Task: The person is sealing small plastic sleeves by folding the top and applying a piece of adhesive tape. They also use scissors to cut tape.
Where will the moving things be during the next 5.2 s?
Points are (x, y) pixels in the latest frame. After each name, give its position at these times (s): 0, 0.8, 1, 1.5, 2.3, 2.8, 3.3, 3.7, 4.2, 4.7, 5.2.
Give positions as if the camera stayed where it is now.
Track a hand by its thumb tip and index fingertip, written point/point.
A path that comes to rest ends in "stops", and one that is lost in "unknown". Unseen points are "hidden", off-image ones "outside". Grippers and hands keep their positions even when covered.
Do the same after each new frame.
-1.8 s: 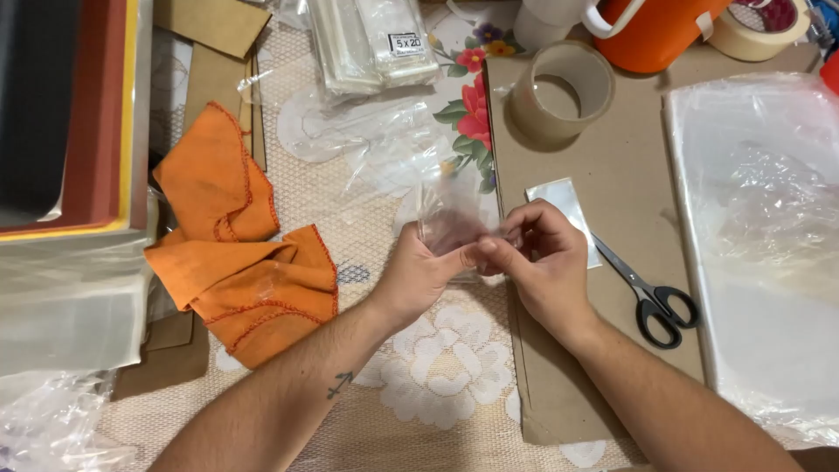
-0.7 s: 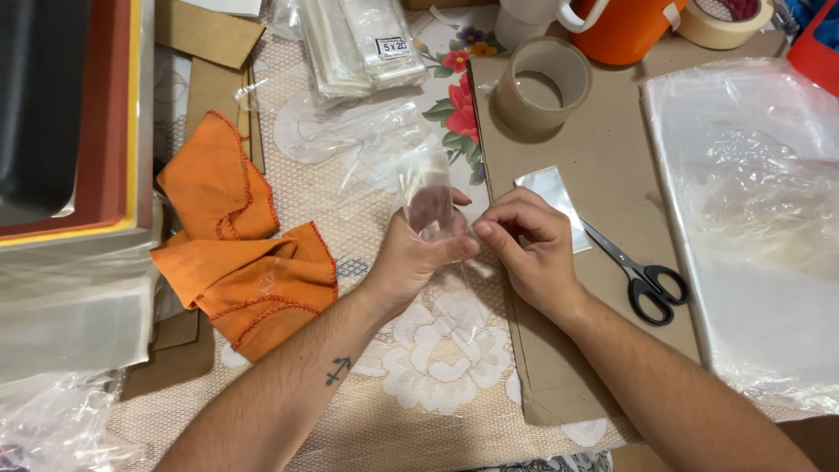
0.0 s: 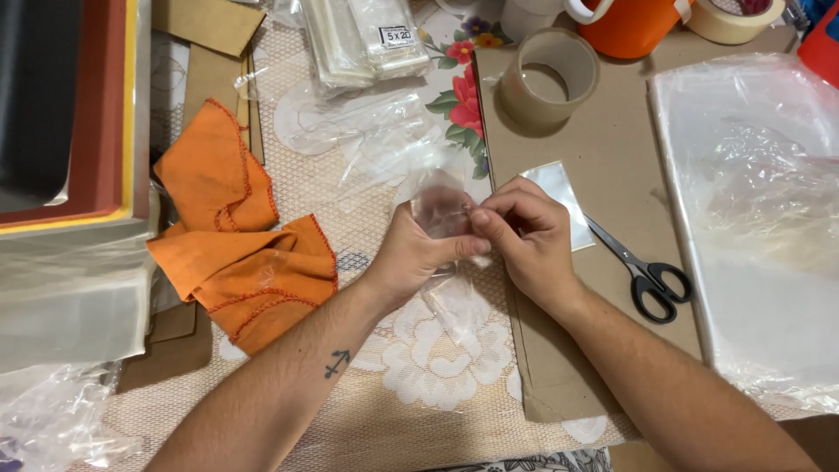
bunch of long clear plastic sleeves: (446, 243) (433, 239) (439, 235) (425, 238) (435, 238) (436, 235) (406, 221) (423, 236) (419, 239) (421, 242) (414, 251)
small stack of folded plastic sleeves: (560, 199) (560, 199) (560, 199) (560, 199) (560, 199) (560, 199) (560, 199) (560, 199) (547, 202) (522, 209) (385, 191)
left hand: (495, 249)/(483, 214) (434, 179)/(450, 187) (480, 219)/(473, 209) (410, 166)/(438, 170) (474, 217)/(471, 209) (490, 231)/(478, 208) (384, 145)/(419, 145) (414, 161)/(442, 166) (400, 162)/(435, 174) (397, 163)/(434, 175) (355, 141)/(427, 156)
right hand: (473, 207)/(474, 211) (455, 226)/(491, 195) (458, 211)/(476, 188) (452, 294)/(449, 287) (474, 214)/(483, 185) (464, 205)/(468, 197) (452, 292)/(448, 292) (544, 216)/(595, 172) (530, 233)/(583, 201) (548, 202)/(560, 204) (418, 172)/(420, 170)

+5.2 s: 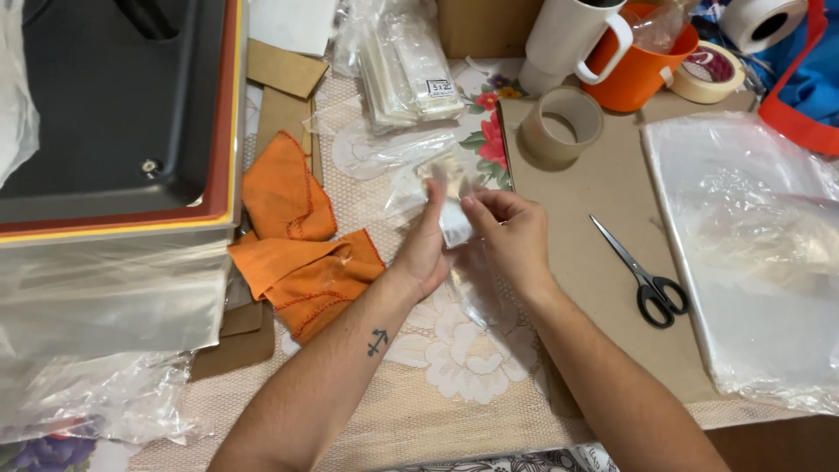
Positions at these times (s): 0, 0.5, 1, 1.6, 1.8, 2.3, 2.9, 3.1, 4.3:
bunch of long clear plastic sleeves: (464, 262) (467, 269) (468, 261) (469, 255) (463, 254) (474, 248) stops
small stack of folded plastic sleeves: (450, 210) (455, 213) (457, 207) (456, 198) (456, 203) (468, 196) (463, 192) (467, 192) hidden
left hand: (422, 170)/(474, 185) (474, 201)/(479, 200) (452, 184)/(480, 194) (487, 209)/(482, 194) (449, 187)/(477, 195) (501, 223)/(491, 202) (492, 214)/(488, 204) (502, 225)/(490, 205) (488, 211)/(487, 203)
right hand: (463, 198)/(464, 197) (484, 200)/(492, 191) (500, 200)/(497, 199) (490, 202)/(491, 195) (523, 259)/(520, 272) (489, 215)/(494, 218) (526, 198)/(515, 209) (487, 210)/(486, 211) (523, 187)/(509, 189)

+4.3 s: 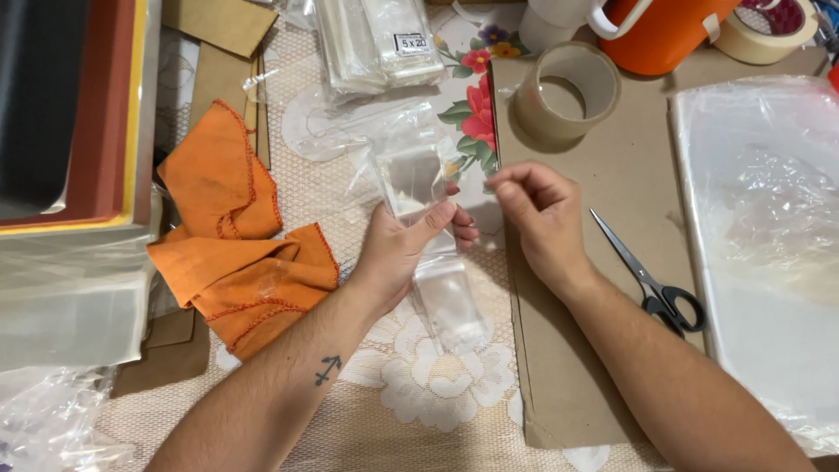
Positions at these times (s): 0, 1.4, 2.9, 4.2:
left hand: (454, 204)/(458, 191) (463, 211)/(461, 196) (437, 193)/(454, 191) (476, 220)/(464, 192)
right hand: (498, 175)/(484, 175) (466, 204)/(472, 183) (492, 181)/(477, 192) (457, 198)/(465, 175)

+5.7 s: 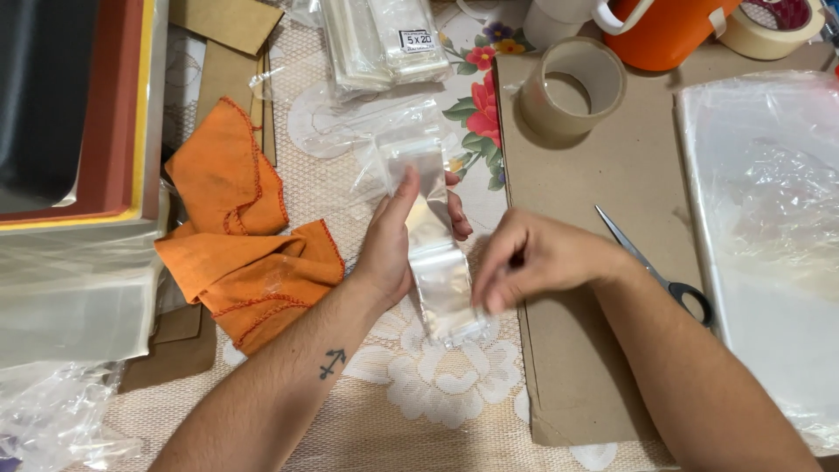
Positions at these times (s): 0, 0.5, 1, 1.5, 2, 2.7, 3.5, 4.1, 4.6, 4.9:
bunch of long clear plastic sleeves: (431, 241) (437, 247) (414, 224) (416, 231) (433, 240) (442, 246) (427, 231) (409, 220) (428, 231) (409, 216)
left hand: (411, 168)/(456, 180) (424, 185)/(457, 182) (389, 155)/(421, 157) (393, 157)/(421, 154) (469, 205)/(454, 177) (489, 238)/(467, 191) (411, 157)/(441, 165) (393, 157)/(412, 155) (442, 185)/(442, 177) (384, 150)/(408, 150)
right hand: (475, 333)/(467, 309) (464, 200)/(468, 201) (449, 252)/(432, 217) (436, 261)/(428, 231) (462, 192)/(474, 170) (458, 189)/(462, 189) (453, 216)/(458, 215) (478, 317)/(472, 303) (455, 197)/(457, 193) (461, 289)/(453, 280)

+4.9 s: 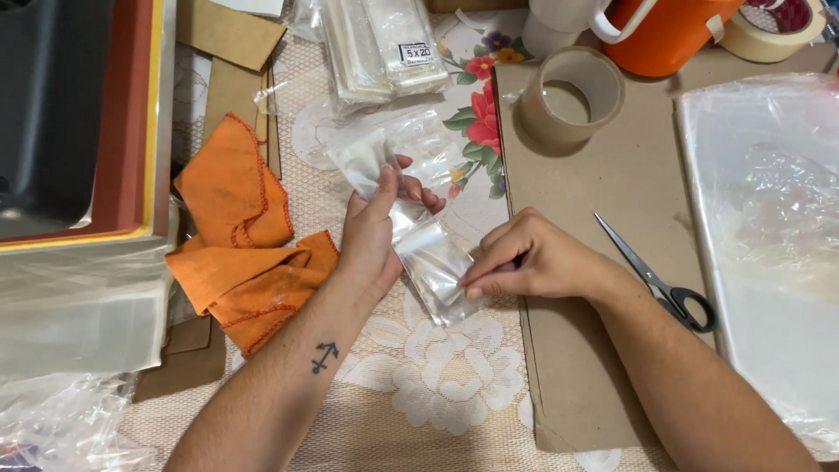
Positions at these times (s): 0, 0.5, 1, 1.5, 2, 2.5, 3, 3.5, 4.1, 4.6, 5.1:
bunch of long clear plastic sleeves: (412, 228) (412, 233) (417, 235) (432, 242) (471, 244) (432, 224) (396, 220) (388, 274) (457, 288) (476, 282) (480, 281)
left hand: (386, 164)/(409, 163) (394, 166)/(418, 166) (396, 169)/(423, 171) (416, 177)/(459, 179) (473, 225)/(485, 198) (390, 179)/(414, 155) (316, 171)/(349, 150) (400, 260)/(448, 241) (434, 257)/(453, 218) (478, 337)/(485, 233) (468, 288)/(472, 222)
right hand: (462, 300)/(455, 291) (440, 258)/(431, 245) (439, 236)/(456, 219) (423, 257)/(432, 264) (464, 231)/(448, 228) (450, 233)/(441, 236) (438, 220)/(434, 252) (421, 335)/(425, 292) (449, 275)/(435, 278) (477, 274)/(460, 257) (507, 269)/(465, 278)

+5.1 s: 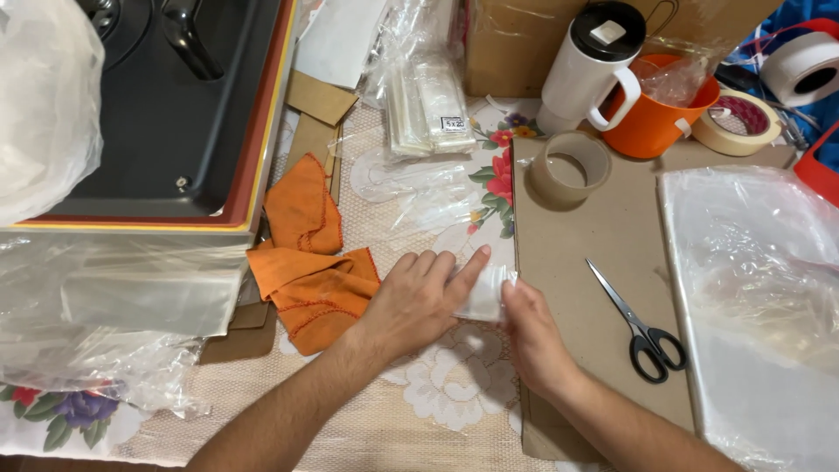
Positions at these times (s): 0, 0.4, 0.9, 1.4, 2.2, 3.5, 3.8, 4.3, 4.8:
bunch of long clear plastic sleeves: (485, 294) (482, 292) (452, 292) (452, 275) (441, 271) (447, 286) (446, 287) (440, 295) (412, 301)
left hand: (475, 300)/(483, 249) (468, 295)/(489, 251) (463, 314)/(451, 240) (463, 306)/(456, 281) (440, 272)/(441, 259) (439, 289)/(442, 263) (438, 286)/(439, 260) (436, 284)/(435, 269) (412, 295)/(418, 274)
right hand: (505, 283)/(473, 290) (477, 277)/(479, 289) (474, 270)/(469, 261) (456, 252)/(460, 248) (457, 263)/(465, 233) (475, 273)/(462, 249) (453, 286)/(452, 259) (469, 291)/(449, 270) outside

